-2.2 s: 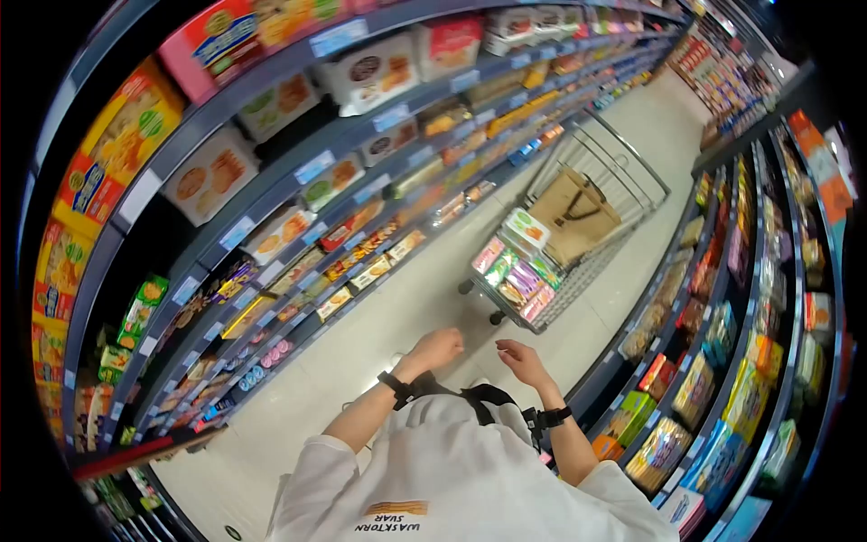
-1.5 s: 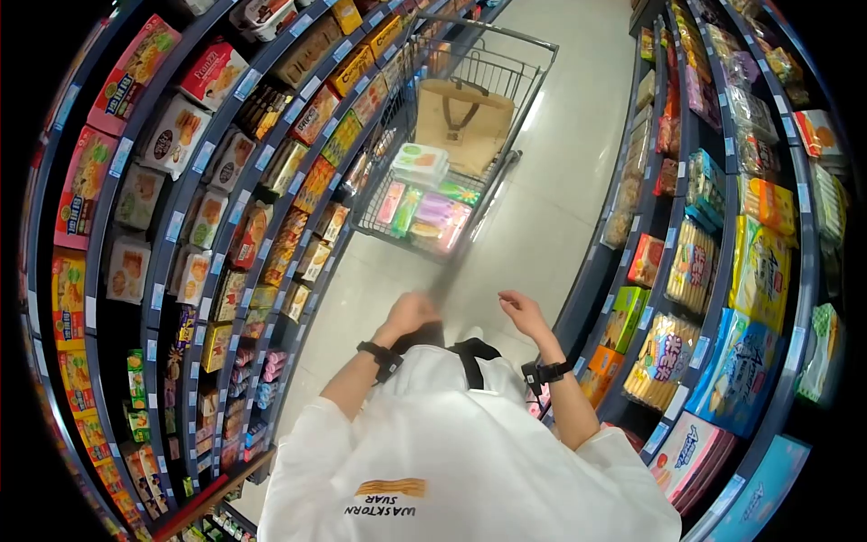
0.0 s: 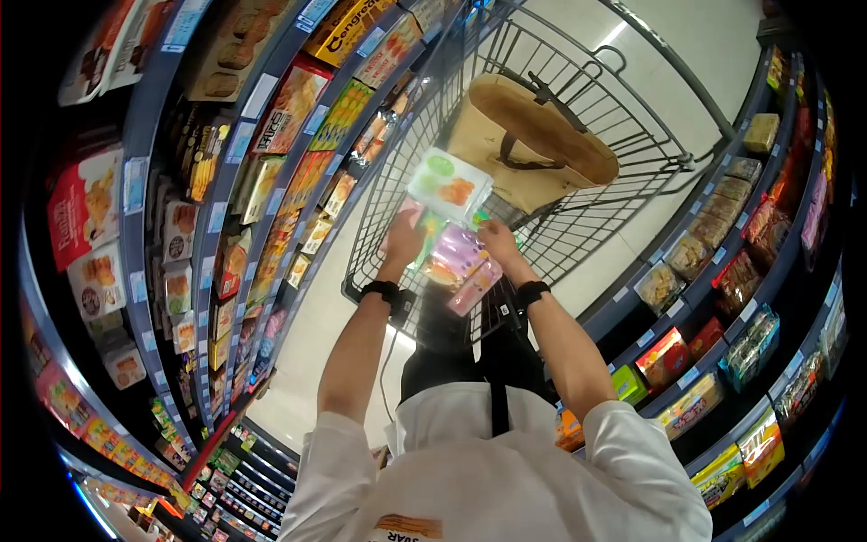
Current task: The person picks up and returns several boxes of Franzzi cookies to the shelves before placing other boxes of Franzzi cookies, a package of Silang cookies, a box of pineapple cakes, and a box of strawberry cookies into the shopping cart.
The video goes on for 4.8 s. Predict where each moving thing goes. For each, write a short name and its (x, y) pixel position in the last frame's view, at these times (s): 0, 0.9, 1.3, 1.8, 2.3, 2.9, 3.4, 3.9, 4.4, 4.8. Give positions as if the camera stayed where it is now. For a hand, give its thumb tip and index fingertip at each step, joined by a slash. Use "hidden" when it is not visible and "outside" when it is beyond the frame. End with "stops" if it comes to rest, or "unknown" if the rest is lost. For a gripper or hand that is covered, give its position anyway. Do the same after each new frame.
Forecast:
white and green cookie package: (450, 186) (455, 194) (456, 207) (408, 284) (283, 416) (205, 437) (148, 401) (114, 340) (114, 328) (115, 325)
left hand: (424, 228)/(413, 211) (439, 203)/(427, 190) (428, 231)/(413, 213) (388, 344)/(344, 317) (320, 454)/(272, 445) (235, 467)/(210, 463) (176, 435)/(159, 427) (131, 374)/(123, 369) (120, 365)/(112, 356) (119, 360)/(109, 352)
right hand: (479, 230)/(480, 224) (476, 222)/(489, 213) (483, 233)/(498, 214) (456, 338)/(468, 299) (348, 468)/(326, 456) (231, 464)/(207, 449) (169, 432)/(146, 412) (119, 364)/(103, 330) (116, 349)/(102, 320) (117, 345)/(106, 325)

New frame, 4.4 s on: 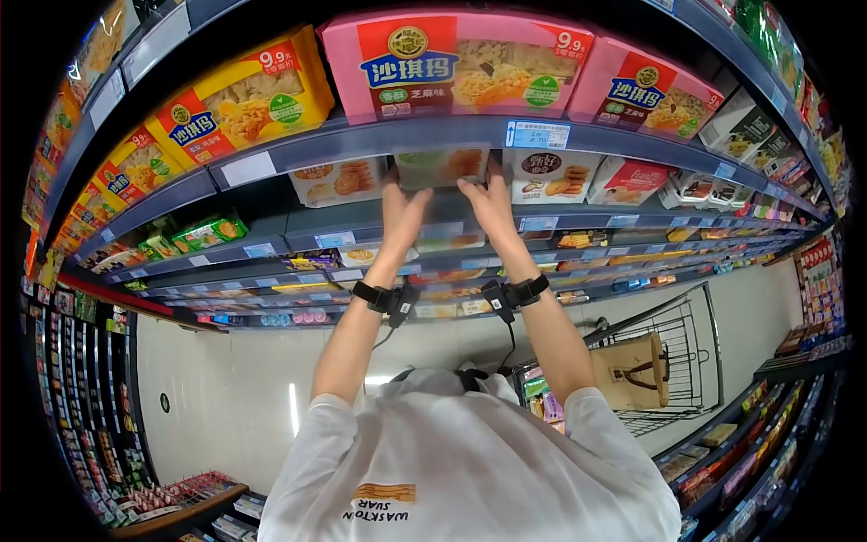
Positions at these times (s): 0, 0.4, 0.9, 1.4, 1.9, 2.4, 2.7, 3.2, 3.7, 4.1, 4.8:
pink strawberry cookie box: (553, 430) (553, 430) (553, 430) (553, 430) (553, 430) (553, 430) (553, 430) (553, 430) (552, 429) (542, 433) (582, 396)
left hand: (427, 189)/(413, 166) (430, 187)/(409, 157) (442, 204)/(405, 166) (478, 274)/(481, 256) (493, 441)/(501, 438) (503, 455)/(505, 451) (527, 465)/(527, 461) (552, 446)/(550, 447) (556, 430)/(548, 432) (533, 431)/(529, 435) (585, 405)/(580, 394)
right hand: (459, 186)/(479, 159) (456, 185)/(465, 162) (454, 201)/(475, 165) (485, 272)/(493, 247) (498, 438)/(500, 432) (534, 478)/(534, 472) (559, 487)/(557, 481) (582, 463)/(580, 458) (578, 428)/(576, 426) (573, 415)/(569, 414) (619, 397)/(616, 392)

